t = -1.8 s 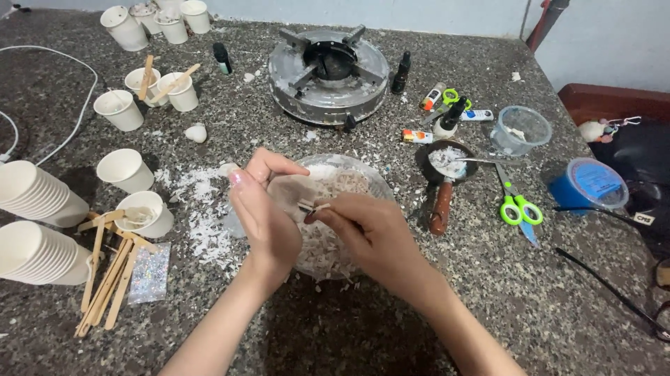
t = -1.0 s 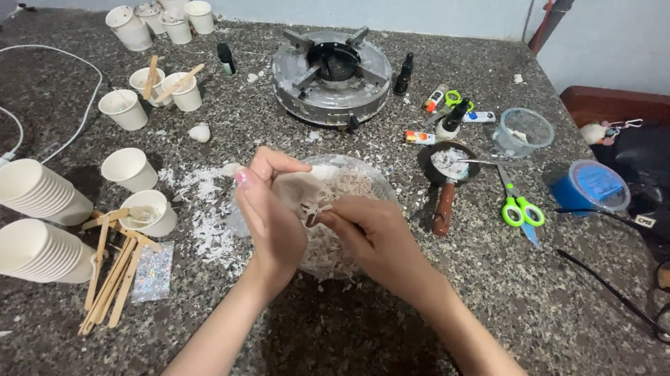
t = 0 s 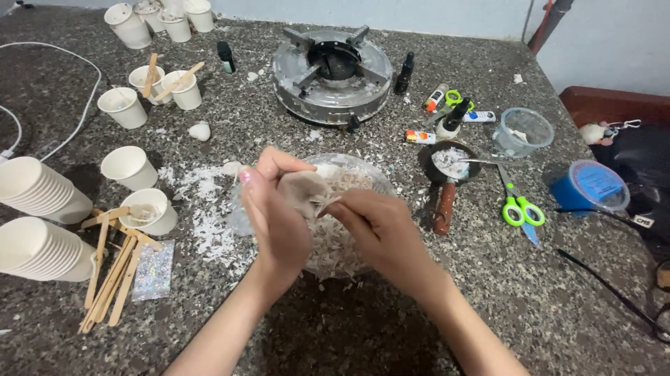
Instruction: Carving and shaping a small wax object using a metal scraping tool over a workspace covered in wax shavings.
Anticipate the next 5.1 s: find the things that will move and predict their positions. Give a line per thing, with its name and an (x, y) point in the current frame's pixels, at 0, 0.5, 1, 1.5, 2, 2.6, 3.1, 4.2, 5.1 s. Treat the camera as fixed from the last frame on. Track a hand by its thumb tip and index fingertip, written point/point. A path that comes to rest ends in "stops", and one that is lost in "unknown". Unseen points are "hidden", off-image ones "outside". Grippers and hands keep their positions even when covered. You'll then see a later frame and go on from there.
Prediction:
white wax piece: (303, 191) (306, 189) (312, 176) (319, 174) (321, 183) (320, 181) (321, 182) (318, 180) (322, 185)
metal scraping tool: (320, 210) (323, 207) (344, 186) (351, 176) (347, 179) (346, 180) (350, 176) (333, 192) (340, 185)
left hand: (240, 171)/(312, 170) (251, 169)/(316, 177) (276, 145)/(319, 166) (288, 143)/(334, 181) (296, 154)/(346, 172) (293, 158)/(342, 170) (296, 159)/(340, 170) (292, 159)/(340, 172) (300, 166)/(344, 183)
right hand: (336, 202)/(327, 223) (331, 201)/(339, 236) (358, 180)/(349, 208) (362, 177)/(349, 205) (358, 184)/(354, 225) (352, 190)/(350, 225) (362, 179)/(354, 220) (340, 197)/(344, 239) (349, 191)/(348, 229)

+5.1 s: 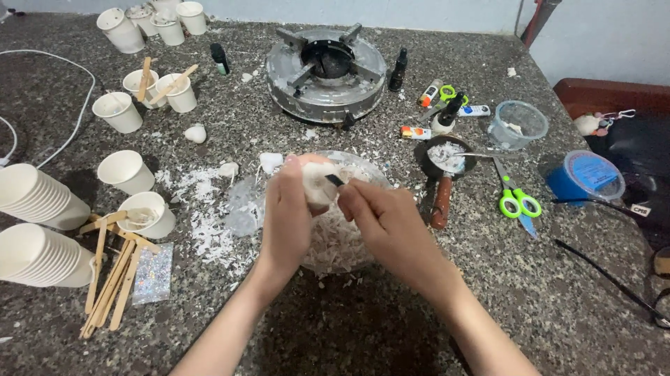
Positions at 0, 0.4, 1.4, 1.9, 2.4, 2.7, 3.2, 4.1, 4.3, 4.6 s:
white wax piece: (318, 182) (317, 180) (314, 180) (318, 182) (316, 180) (316, 182) (319, 183) (301, 165) (295, 168) (301, 177)
metal scraping tool: (336, 181) (337, 180) (329, 188) (336, 181) (335, 182) (331, 186) (339, 179) (332, 181) (330, 187) (313, 202)
left hand: (296, 163)/(340, 179) (292, 161)/(335, 177) (292, 166)/(334, 184) (298, 169)/(339, 188) (293, 167)/(334, 185) (293, 162)/(333, 189) (299, 175)/(324, 204) (284, 156)/(316, 151) (266, 154)/(308, 150) (263, 161)/(313, 159)
right hand: (345, 186)/(346, 224) (347, 189)/(345, 226) (332, 193)/(335, 229) (349, 185)/(346, 224) (344, 196)/(345, 226) (338, 186)/(335, 227) (349, 191)/(347, 219) (342, 179)/(335, 190) (338, 194)/(331, 182) (329, 208)/(321, 207)

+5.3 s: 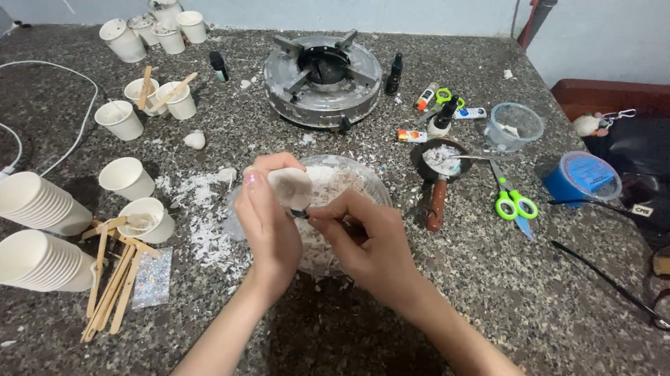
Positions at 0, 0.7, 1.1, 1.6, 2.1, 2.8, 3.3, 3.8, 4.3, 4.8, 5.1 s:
white wax piece: (291, 189) (295, 190) (297, 193) (300, 194) (301, 190) (308, 188) stops
metal scraping tool: (301, 214) (313, 202) (309, 204) (308, 204) (312, 200) (324, 192) (319, 200) (319, 196) (318, 197) (318, 197) (327, 190)
left hand: (247, 172)/(305, 169) (248, 176)/(309, 174) (254, 179)/(312, 178) (263, 186)/(312, 179) (257, 172)/(316, 185) (272, 168)/(321, 201) (267, 171)/(323, 197) (266, 168)/(324, 197) (273, 174)/(321, 201) (271, 178)/(321, 204) (271, 170)/(326, 193)
right hand: (317, 216)/(312, 218) (324, 212)/(319, 213) (322, 213)/(321, 215) (319, 209)/(318, 213) (328, 205)/(320, 201) (332, 200)/(322, 205) (325, 208)/(317, 217) (331, 202)/(318, 209) (331, 203)/(316, 210) (331, 202)/(319, 207) (340, 196)/(327, 205)

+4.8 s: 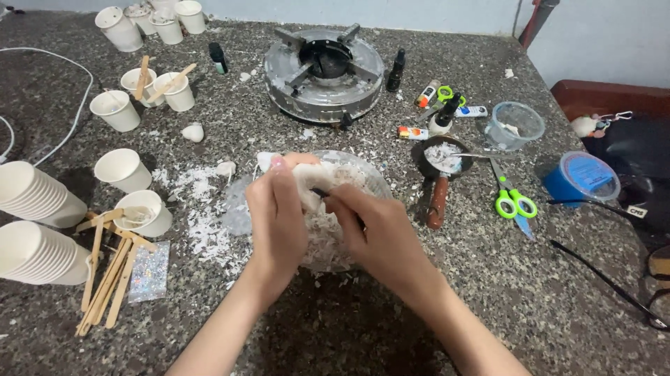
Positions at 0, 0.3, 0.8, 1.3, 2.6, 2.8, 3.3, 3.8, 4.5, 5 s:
white wax piece: (311, 184) (312, 185) (310, 185) (311, 158) (297, 167) (311, 157) (309, 166) (307, 166) (306, 167) (313, 172)
metal scraping tool: (321, 193) (330, 186) (319, 194) (337, 176) (330, 180) (333, 175) (317, 189) (316, 191) (313, 198) (327, 182)
left hand: (274, 172)/(324, 200) (275, 165)/(330, 189) (266, 159)/(331, 186) (317, 156)/(315, 151) (270, 140)/(308, 152) (293, 142)/(315, 129) (284, 142)/(306, 149) (286, 148)/(304, 154) (279, 145)/(296, 152) (289, 148)/(306, 159)
right hand: (334, 198)/(321, 202) (343, 193)/(330, 201) (332, 204)/(318, 219) (345, 181)/(343, 178) (340, 191)/(330, 177) (345, 185)/(333, 173) (330, 196)/(328, 194) (331, 199)/(327, 199) (326, 202)/(324, 204) (342, 191)/(336, 192)

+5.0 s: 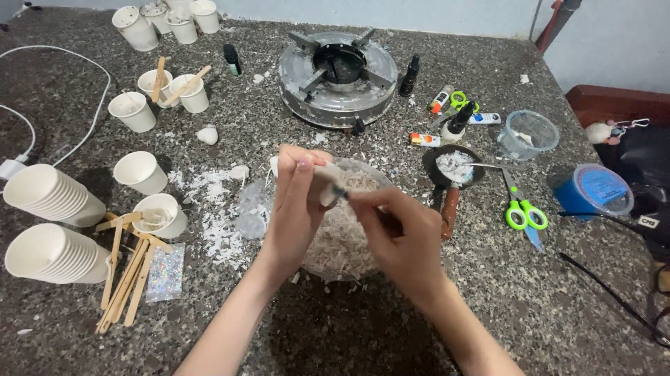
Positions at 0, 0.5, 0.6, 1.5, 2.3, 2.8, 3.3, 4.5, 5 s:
metal scraping tool: (340, 192) (328, 205) (330, 203) (328, 207) (343, 192) (338, 197) (336, 200) (334, 200) (340, 198)
left hand: (304, 158)/(320, 169) (293, 155)/(310, 162) (299, 158)/(315, 164) (291, 157)/(310, 162) (316, 159)/(334, 173) (311, 159)/(327, 169) (309, 162)/(324, 172) (310, 159)/(330, 176) (322, 164)/(339, 185)
right hand: (354, 201)/(349, 203) (340, 211)/(336, 212) (341, 209)/(339, 211) (345, 212)/(341, 210) (356, 199)/(350, 199) (350, 204)/(345, 203) (349, 207)/(344, 206) (349, 207)/(345, 209) (351, 200)/(349, 202)

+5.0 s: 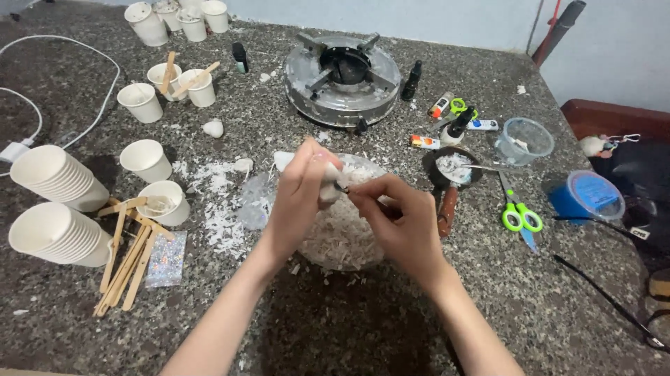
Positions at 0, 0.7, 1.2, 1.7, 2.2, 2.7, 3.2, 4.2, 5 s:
white wax piece: (330, 182) (320, 167) (323, 169) (338, 174) (333, 174) (337, 176) (334, 173) (328, 169) (326, 171)
metal scraping tool: (342, 189) (343, 182) (343, 180) (337, 182) (331, 191) (338, 180) (361, 171) (336, 194) (333, 198)
left hand: (327, 154)/(342, 176) (309, 139)/(335, 154) (312, 151)/(334, 151) (325, 160)/(343, 176) (319, 160)/(337, 181) (326, 166)/(335, 193) (324, 154)/(336, 162) (298, 151)/(330, 153) (299, 152)/(329, 154)
right hand: (353, 192)/(351, 194) (354, 190)/(343, 175) (353, 191)/(351, 186) (348, 197)/(348, 197) (343, 203)/(343, 203) (350, 192)/(350, 195) (373, 175)/(364, 181) (345, 201)/(346, 169) (341, 208)/(341, 172)

